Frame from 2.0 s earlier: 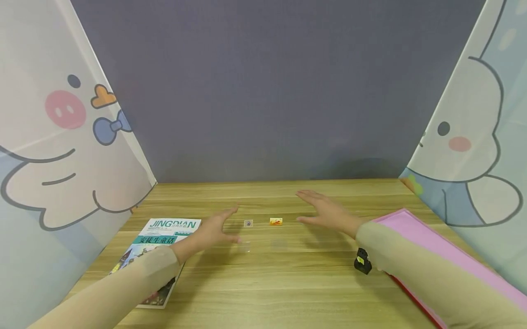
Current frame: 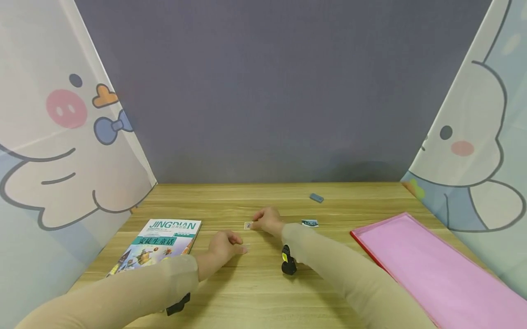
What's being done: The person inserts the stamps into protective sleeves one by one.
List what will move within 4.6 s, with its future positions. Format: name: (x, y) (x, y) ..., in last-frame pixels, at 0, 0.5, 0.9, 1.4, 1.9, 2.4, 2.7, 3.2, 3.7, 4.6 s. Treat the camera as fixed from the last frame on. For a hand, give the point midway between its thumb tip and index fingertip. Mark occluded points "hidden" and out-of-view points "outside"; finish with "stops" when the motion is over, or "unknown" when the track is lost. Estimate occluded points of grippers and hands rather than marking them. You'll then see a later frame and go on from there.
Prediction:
small beige stamp with dark motif: (249, 225) (249, 225) (248, 224) (247, 222) (251, 210) (258, 201) (261, 201) (263, 202) (266, 199) (269, 202)
small clear stamp sleeve: (245, 249) (245, 249) (245, 248) (245, 243) (247, 230) (247, 213) (250, 209) (252, 209) (255, 208) (258, 207)
left hand: (241, 253) (240, 255) (240, 255) (241, 247) (244, 233) (245, 215) (248, 211) (250, 211) (253, 211) (256, 209)
right hand: (249, 228) (250, 229) (249, 227) (248, 226) (251, 212) (258, 202) (262, 203) (263, 204) (267, 201) (268, 205)

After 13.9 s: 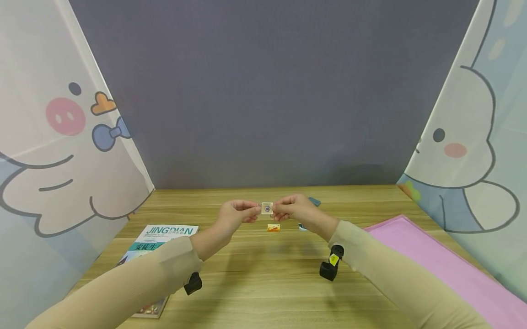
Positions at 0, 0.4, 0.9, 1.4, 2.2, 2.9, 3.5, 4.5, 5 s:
small beige stamp with dark motif: (268, 208) (267, 208) (266, 209) (264, 209) (258, 208) (255, 214) (248, 222) (247, 228) (246, 229)
small clear stamp sleeve: (265, 209) (265, 209) (264, 209) (263, 209) (257, 208) (254, 214) (247, 222) (246, 228) (246, 229)
left hand: (258, 211) (259, 211) (259, 211) (257, 211) (252, 210) (247, 218) (241, 226) (239, 233) (237, 233)
right hand: (270, 212) (270, 213) (270, 213) (268, 213) (263, 208) (258, 216) (252, 227) (251, 233) (250, 233)

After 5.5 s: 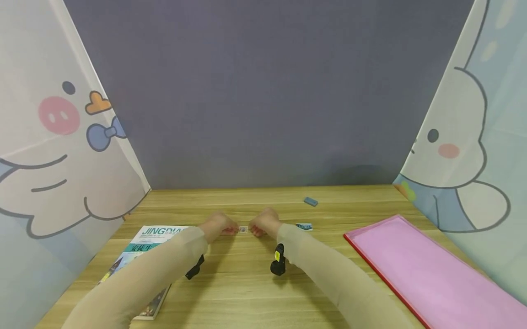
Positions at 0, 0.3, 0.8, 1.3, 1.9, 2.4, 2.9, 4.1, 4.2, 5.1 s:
yellow and orange stamp: (271, 228) (271, 228) (271, 228) (271, 228) (270, 228) (271, 228) (272, 226) (278, 204) (278, 202) (282, 193)
wider clear stamp sleeve: (274, 251) (274, 251) (274, 251) (274, 251) (274, 251) (274, 253) (274, 250) (271, 215) (272, 212) (268, 198)
left hand: (235, 231) (236, 226) (243, 226) (258, 235) (269, 254) (269, 258) (268, 258) (269, 220) (269, 216) (264, 204)
right hand: (248, 231) (253, 224) (263, 219) (272, 224) (273, 231) (274, 232) (275, 229) (280, 206) (281, 204) (287, 195)

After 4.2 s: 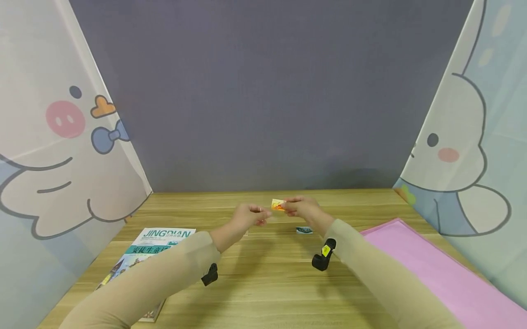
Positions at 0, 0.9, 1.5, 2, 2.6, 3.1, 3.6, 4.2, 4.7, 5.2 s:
wider clear stamp sleeve: (272, 214) (268, 200) (268, 200) (268, 200) (268, 201) (268, 201) (269, 201) (269, 202) (271, 204) (274, 207)
left hand: (269, 218) (264, 206) (265, 204) (266, 206) (267, 206) (266, 205) (267, 207) (268, 205) (269, 206) (272, 209)

